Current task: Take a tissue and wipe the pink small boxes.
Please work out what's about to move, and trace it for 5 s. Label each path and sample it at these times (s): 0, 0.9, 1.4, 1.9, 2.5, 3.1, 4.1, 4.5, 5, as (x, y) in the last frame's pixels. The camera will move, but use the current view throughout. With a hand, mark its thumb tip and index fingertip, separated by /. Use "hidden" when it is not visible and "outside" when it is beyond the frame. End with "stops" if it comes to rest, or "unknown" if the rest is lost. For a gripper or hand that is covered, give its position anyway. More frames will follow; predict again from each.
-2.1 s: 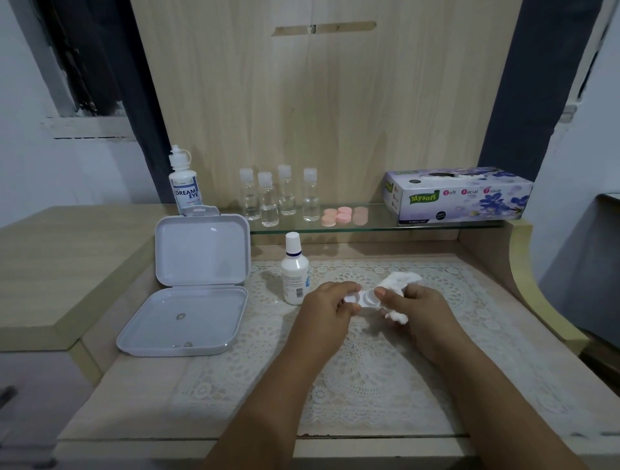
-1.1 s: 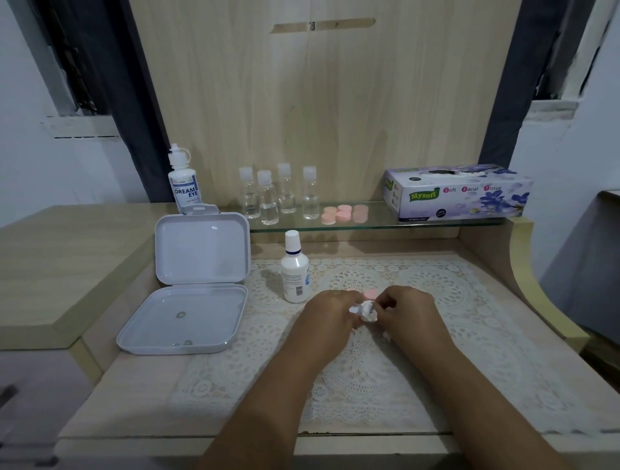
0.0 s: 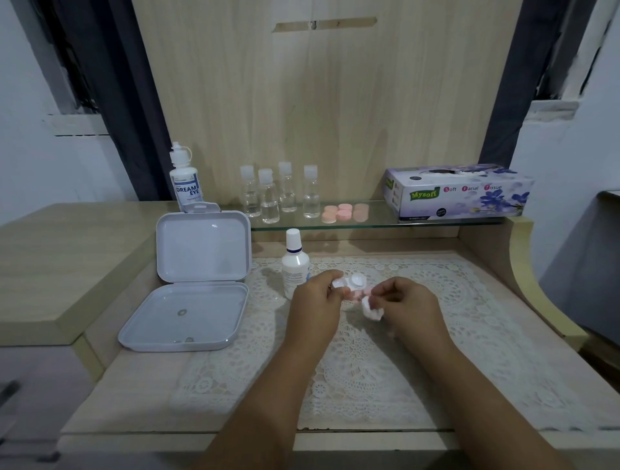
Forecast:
white contact lens case base: (350, 282) (371, 297) (368, 307) (370, 309) (370, 308) (371, 309) (370, 306) (363, 307) (368, 309)
crumpled white tissue: (372, 309) (365, 317) (357, 314) (371, 324) (362, 318) (370, 323) (365, 309) (344, 306) (343, 293)
left hand: (342, 284)/(342, 268) (373, 316)/(359, 308) (337, 299)/(346, 296) (362, 312)/(360, 310) (348, 297)/(358, 294) (360, 308)/(359, 299) (366, 309)/(362, 307) (338, 294)/(357, 289) (339, 296)/(343, 282)
right hand: (371, 299)/(371, 296) (375, 302)/(371, 287) (372, 314)/(359, 303) (371, 311)/(363, 301) (368, 315)/(365, 299) (368, 311)/(366, 298) (366, 311)/(364, 298) (368, 305)/(366, 292) (391, 284)/(384, 287)

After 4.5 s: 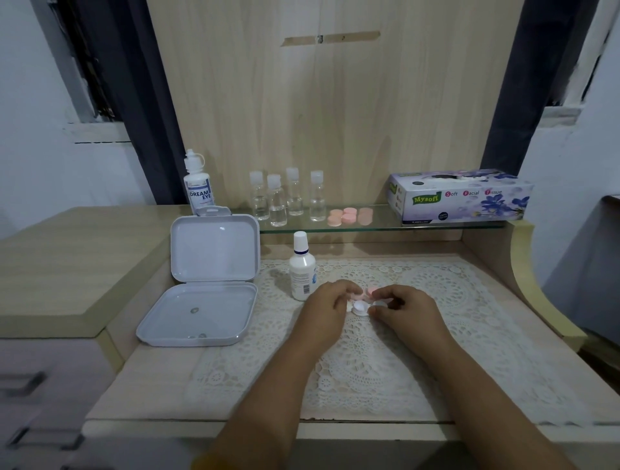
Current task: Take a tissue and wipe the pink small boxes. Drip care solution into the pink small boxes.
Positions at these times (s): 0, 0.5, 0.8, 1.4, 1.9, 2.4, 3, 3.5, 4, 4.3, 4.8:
crumpled white tissue: (349, 305) (348, 293) (339, 303) (272, 354) (128, 429) outside hidden hidden hidden hidden hidden
small white bottle cap: (300, 240) (300, 240) (300, 240) (300, 240) (300, 240) (300, 240) (300, 240) (300, 240) (300, 240) (301, 240) (316, 250)
left hand: (343, 294)/(361, 290) (344, 296)/(348, 282) (342, 301)/(333, 309) (275, 338)/(281, 330) (125, 421)/(124, 417) outside (94, 431)/(106, 435) (270, 324)/(279, 305) (328, 286)/(287, 254) (326, 282)/(300, 258) (320, 287)/(310, 262)
right hand: (372, 305)/(370, 293) (394, 285)/(387, 288) (400, 276)/(392, 281) (298, 327)/(294, 328) (153, 418)/(144, 415) outside (105, 426)/(86, 432) (301, 323)/(291, 315) (380, 314)/(375, 287) (371, 302)/(369, 284) (311, 240)/(327, 252)

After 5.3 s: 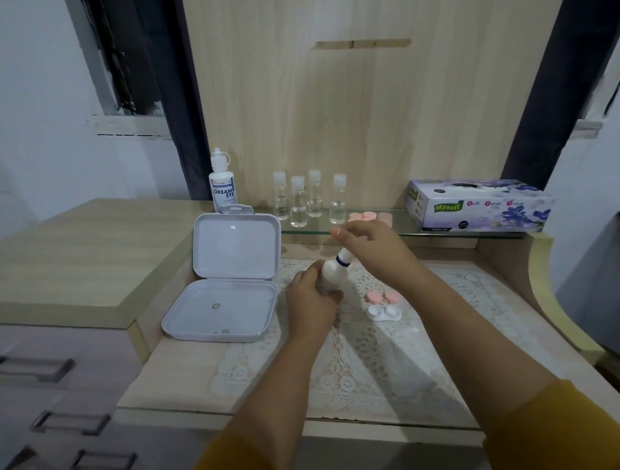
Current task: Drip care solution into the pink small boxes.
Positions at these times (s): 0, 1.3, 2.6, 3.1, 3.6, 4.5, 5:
white solution bottle with blue collar: (333, 273) (322, 271) (340, 283) stops
small white bottle cap: (346, 255) (347, 289) hidden hidden hidden hidden hidden
left hand: (343, 290)/(329, 262) (340, 285)/(318, 258) (329, 297)/(341, 269) (325, 296)/(344, 266) stops
right hand: (331, 228)/(331, 234) (395, 287)/(395, 284) (392, 305)/(391, 296) stops

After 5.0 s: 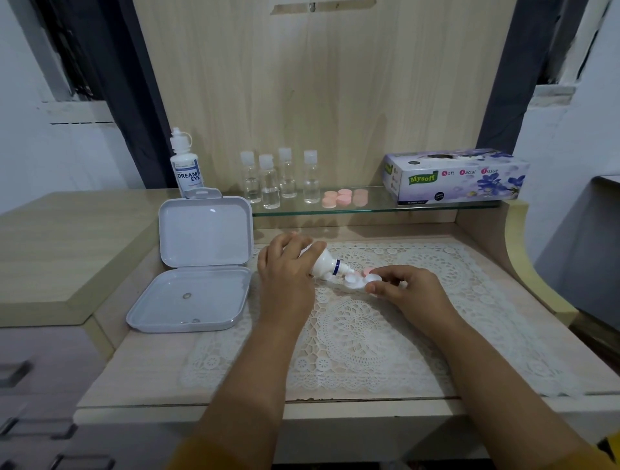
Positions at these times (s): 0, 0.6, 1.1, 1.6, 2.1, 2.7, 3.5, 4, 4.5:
white solution bottle with blue collar: (320, 261) (320, 261) (320, 260) (320, 261) (320, 261) (320, 261) (320, 262) (319, 259) (336, 260)
left hand: (299, 279)/(317, 247) (301, 278)/(317, 246) (303, 278)/(317, 246) (302, 279)/(319, 248) (300, 277)/(317, 247) (302, 278)/(317, 248) (300, 279)/(317, 248) (316, 277)/(315, 245) (319, 273)/(332, 244)

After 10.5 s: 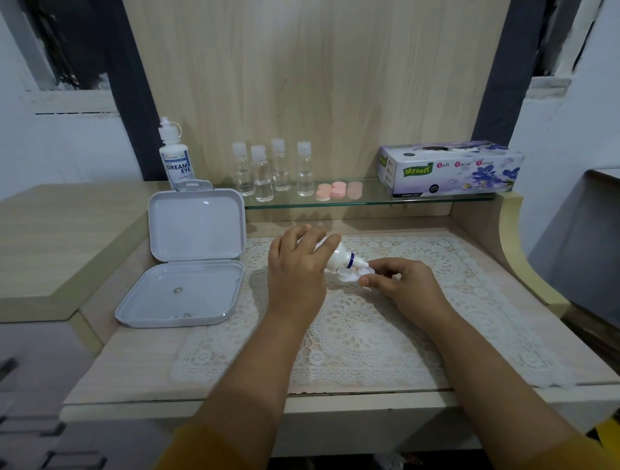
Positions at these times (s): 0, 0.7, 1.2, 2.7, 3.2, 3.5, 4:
white solution bottle with blue collar: (334, 255) (333, 255) (332, 256) (310, 254) (300, 245) (297, 247) (310, 252)
small white bottle cap: hidden hidden hidden (319, 266) (319, 266) (319, 262) (344, 229)
left hand: (312, 263)/(332, 236) (311, 263)/(330, 236) (314, 269)/(327, 238) (308, 262)/(299, 232) (306, 255)/(285, 232) (301, 257)/(282, 236) (310, 265)/(299, 237)
right hand: (358, 278)/(359, 267) (358, 278)/(358, 268) (359, 278)/(360, 267) (369, 265)/(365, 266) (345, 252)/(343, 241) (317, 256)/(316, 247) (353, 228)/(346, 222)

